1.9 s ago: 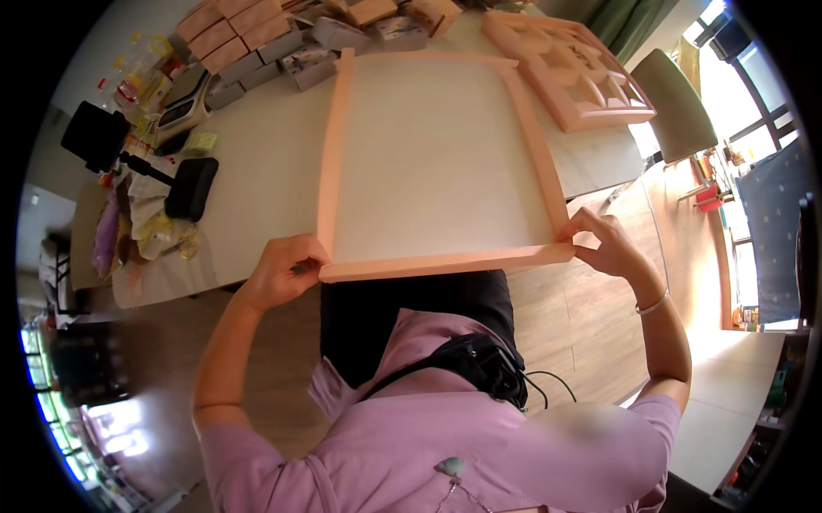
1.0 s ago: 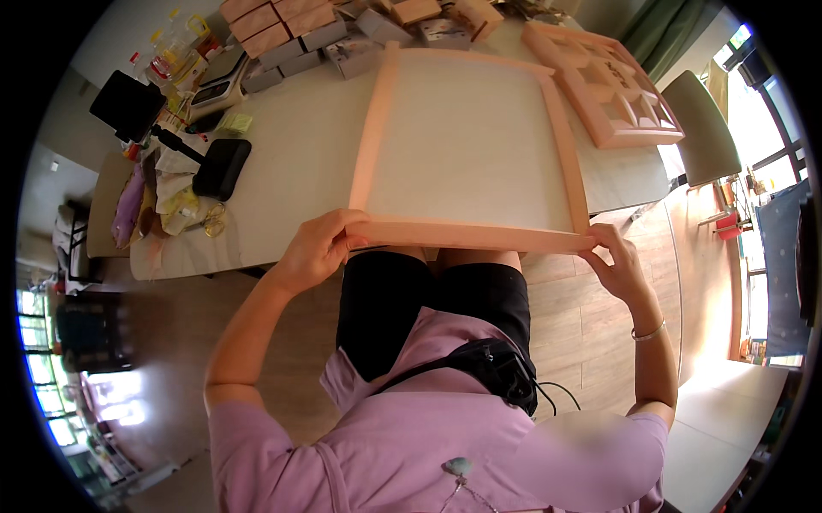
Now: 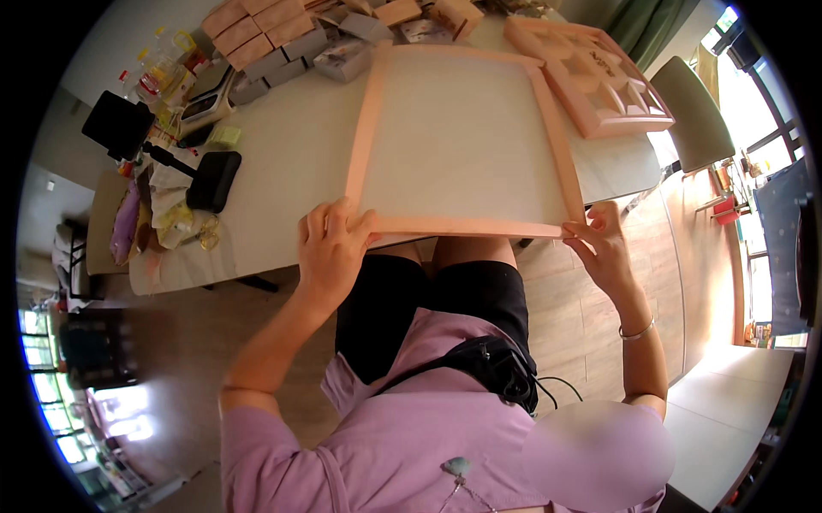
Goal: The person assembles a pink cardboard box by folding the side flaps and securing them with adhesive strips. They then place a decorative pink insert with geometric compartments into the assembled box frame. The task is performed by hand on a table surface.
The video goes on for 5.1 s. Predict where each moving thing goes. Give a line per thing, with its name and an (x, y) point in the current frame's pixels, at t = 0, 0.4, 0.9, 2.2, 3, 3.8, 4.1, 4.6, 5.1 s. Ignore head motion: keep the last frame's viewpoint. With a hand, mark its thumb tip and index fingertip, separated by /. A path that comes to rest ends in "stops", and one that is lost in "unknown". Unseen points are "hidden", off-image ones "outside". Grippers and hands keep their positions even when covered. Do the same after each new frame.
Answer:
pink cardboard box tray with white inside: (460, 136) (462, 138) (454, 137) (457, 138) (457, 136) (457, 136) (456, 139) (451, 153) (442, 159)
left hand: (374, 228)/(371, 206) (372, 239)/(379, 223) (386, 236)/(380, 213) (378, 233)/(368, 218) (383, 230)/(361, 219) (378, 235)/(362, 229) (376, 236)/(363, 232) (421, 261)/(398, 249) (452, 268)/(429, 260)
right hand: (571, 236)/(571, 221) (530, 241)/(532, 234) (420, 232)/(418, 220) (383, 210)/(386, 216) (375, 220)/(382, 220) (372, 226)/(369, 219) (397, 243)/(397, 238) (453, 262)/(455, 255) (502, 281)/(515, 279)

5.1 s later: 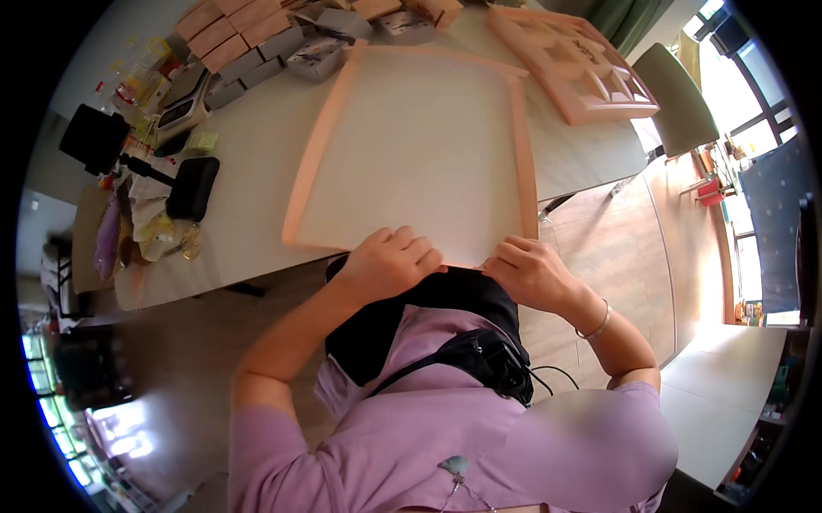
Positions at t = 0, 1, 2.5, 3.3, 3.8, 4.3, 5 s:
pink cardboard box tray with white inside: (424, 154) (403, 181) (398, 185) (398, 178) (402, 162) (391, 163) (383, 160)
left hand: (440, 264)/(416, 258) (354, 281)/(333, 271) (273, 143)/(266, 137) (284, 204)/(279, 187) (303, 250)/(302, 231) (294, 264)/(300, 234) (273, 252)/(275, 215)
right hand: (491, 275)/(504, 272) (456, 310)/(469, 282) (336, 322)/(354, 309) (329, 307)/(347, 293) (328, 280)/(347, 269) (331, 283)/(345, 266) (369, 265)/(391, 247)

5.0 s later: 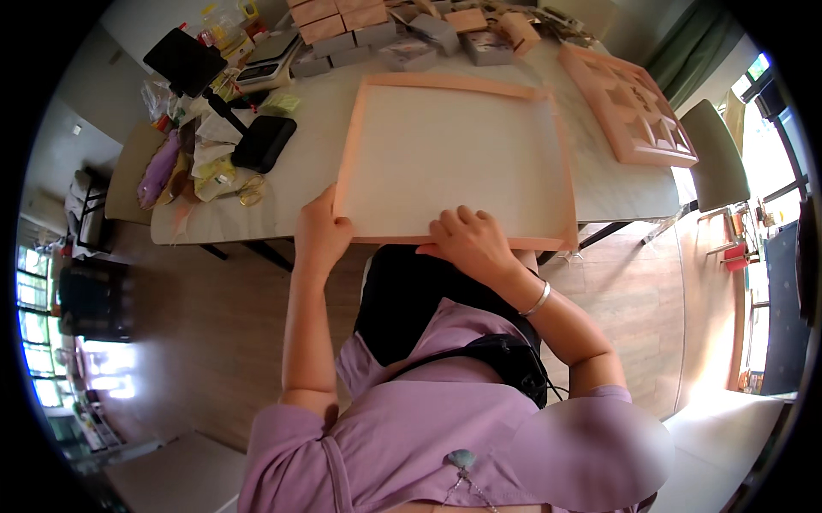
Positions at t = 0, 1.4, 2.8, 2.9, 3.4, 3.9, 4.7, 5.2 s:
pink cardboard box tray with white inside: (456, 156) (439, 150) (445, 158) (446, 158) (448, 196) (447, 205) (462, 193) (470, 195)
left hand: (333, 216)/(343, 184) (311, 204)/(315, 194) (318, 186)/(315, 185) (318, 186)/(316, 185) (323, 157)/(331, 145) (333, 140)/(343, 132) (376, 106)/(384, 105) (381, 105)/(391, 99)
right hand: (423, 248)/(447, 235) (468, 247)/(492, 240) (560, 214)/(575, 220) (555, 224)/(571, 231) (583, 195)/(594, 202) (532, 171)/(539, 168) (539, 143)/(546, 144) (542, 135)/(548, 133)

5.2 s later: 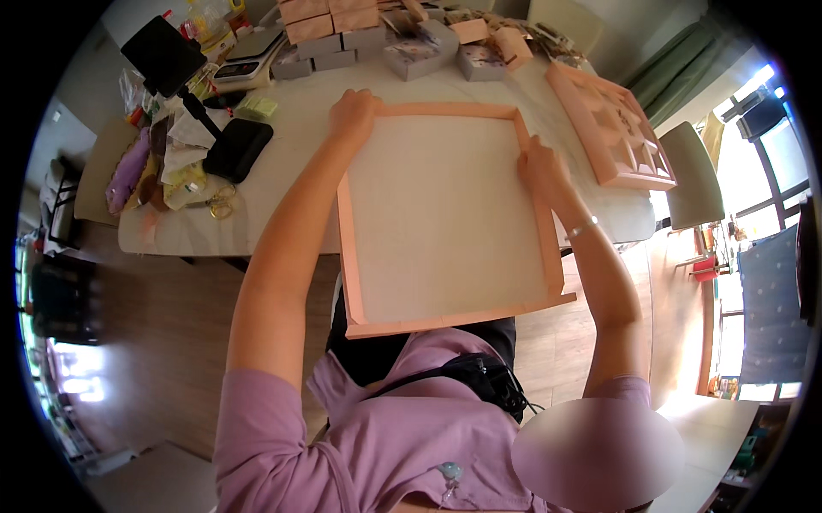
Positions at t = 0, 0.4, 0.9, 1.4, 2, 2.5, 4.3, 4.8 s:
pink cardboard box tray with white inside: (450, 212) (452, 203) (449, 197) (449, 195) (451, 195) (452, 194) (451, 186) (448, 180)
left hand: (364, 112)/(375, 106) (381, 100)/(379, 99) (383, 95)/(376, 94) (375, 93)/(375, 92) (377, 93)/(375, 92) (369, 100)/(371, 93) (350, 198)/(341, 180) (353, 218)/(346, 186)
right hand: (527, 154)/(534, 153) (538, 181)/(547, 179) (542, 203)/(549, 197) (550, 230)/(556, 220) (552, 239)/(556, 225) (556, 239)/(560, 224) (556, 232)/(559, 218) (557, 224)/(559, 212)

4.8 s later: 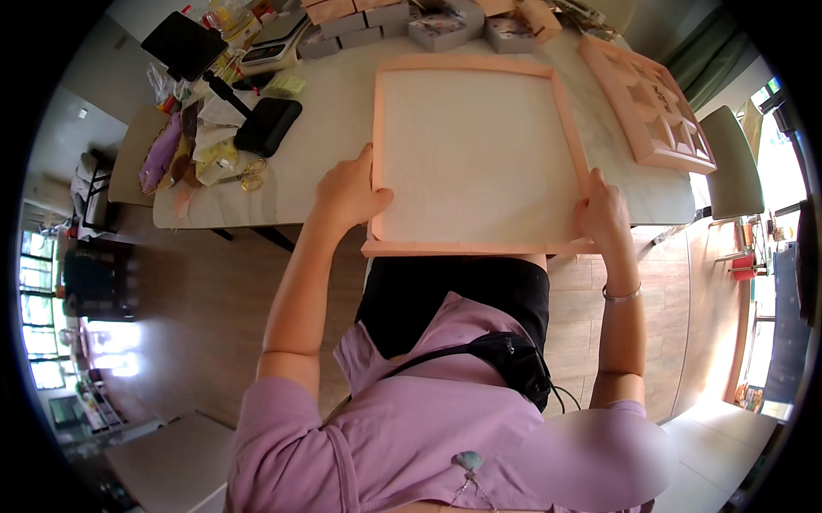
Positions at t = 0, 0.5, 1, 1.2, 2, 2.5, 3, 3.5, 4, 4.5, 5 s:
pink cardboard box tray with white inside: (475, 151) (475, 143) (480, 149) (481, 149) (484, 150) (483, 152) (484, 153) (486, 155) (494, 158) (504, 163) (510, 164)
left hand: (379, 190)/(372, 160) (380, 183)/(376, 163) (382, 186)/(378, 166) (381, 186)/(377, 168) (390, 196)/(390, 163) (389, 199)/(392, 170) (396, 199)/(393, 183) (397, 201)/(399, 180) (401, 202)/(401, 191) (409, 206)/(411, 184) (406, 201)/(405, 168)
right hand: (590, 198)/(592, 186) (406, 159)/(406, 164) (381, 148)/(380, 158) (382, 153)/(381, 161) (392, 145)/(397, 151) (394, 148)/(401, 157) (390, 163)/(393, 171) (395, 167)/(399, 172) (405, 168)/(406, 168) (411, 158)/(411, 175) (403, 155)/(415, 172)

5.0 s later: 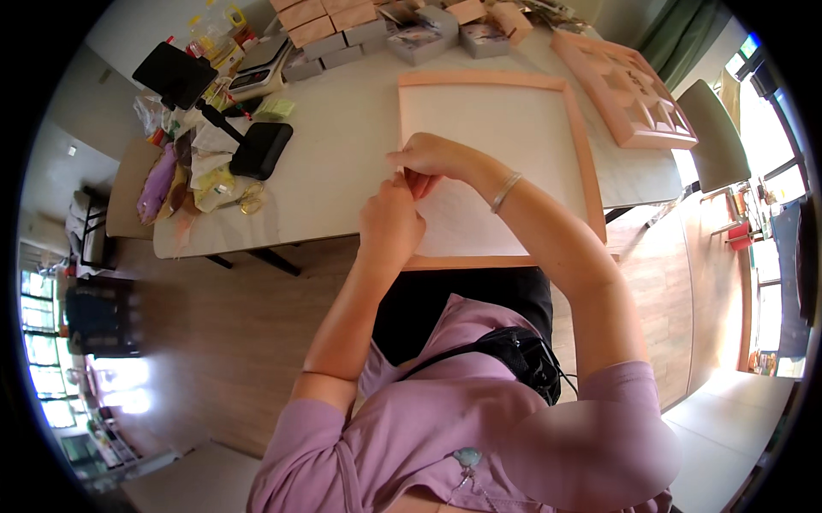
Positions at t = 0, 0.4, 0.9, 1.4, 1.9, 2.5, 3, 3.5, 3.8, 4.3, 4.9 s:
pink cardboard box tray with white inside: (496, 164) (487, 166) (475, 170) (475, 166) (479, 165) (469, 166) (464, 192) (474, 166) (466, 166) (500, 173) (519, 180)
pink insert with geometric compartments: (628, 90) (628, 90) (623, 104) (639, 117) (581, 42) (411, 137) (431, 156) (438, 148) (433, 142) (491, 144) (525, 160)
left hand: (401, 210)/(397, 179) (383, 205)/(378, 173) (367, 211)/(369, 182) (372, 210)/(375, 178) (383, 204)/(380, 175) (388, 199)/(382, 183) (395, 201)/(390, 185) (409, 207)/(391, 191) (396, 222)/(391, 191) (391, 78)/(393, 80) (430, 118)/(430, 113)
right hand: (394, 167)/(406, 183) (611, 124)/(618, 121) (608, 166)/(622, 156) (680, 151)/(685, 167) unknown

